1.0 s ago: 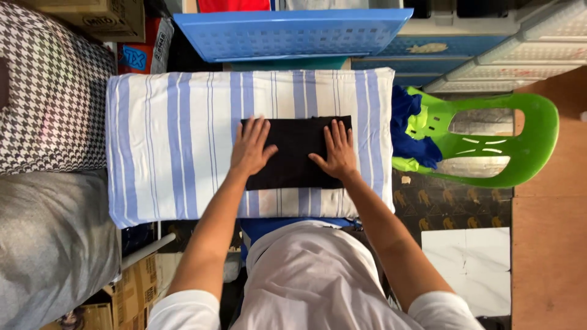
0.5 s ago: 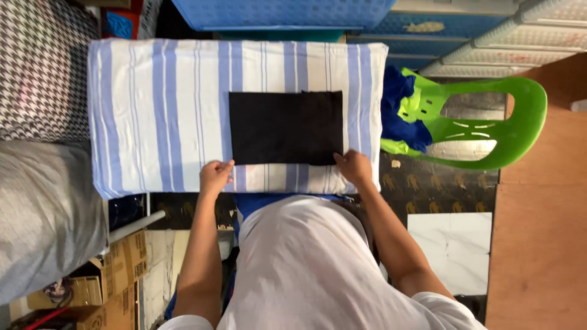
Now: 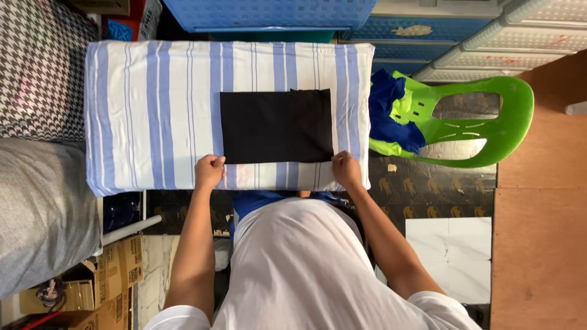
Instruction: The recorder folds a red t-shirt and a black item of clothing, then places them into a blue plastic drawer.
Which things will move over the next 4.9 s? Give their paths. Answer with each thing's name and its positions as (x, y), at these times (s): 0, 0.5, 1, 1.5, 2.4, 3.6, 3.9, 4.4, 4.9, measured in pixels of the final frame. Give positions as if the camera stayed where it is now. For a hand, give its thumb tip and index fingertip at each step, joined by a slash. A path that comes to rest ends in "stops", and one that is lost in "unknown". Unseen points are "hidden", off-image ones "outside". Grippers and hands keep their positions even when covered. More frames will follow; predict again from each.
folded black garment: (277, 126) (276, 129) (276, 129) (276, 129) (272, 136) outside outside outside outside
left hand: (223, 155)/(221, 162) (262, 147)/(247, 123) (263, 133)/(243, 95) (248, 142)/(233, 113) (227, 145)/(217, 142) outside outside outside outside/(271, 1)
right hand: (332, 157)/(336, 159) (305, 136)/(323, 112) (280, 119)/(302, 89) (282, 149)/(301, 110) (310, 137)/(320, 134) outside outside outside outside

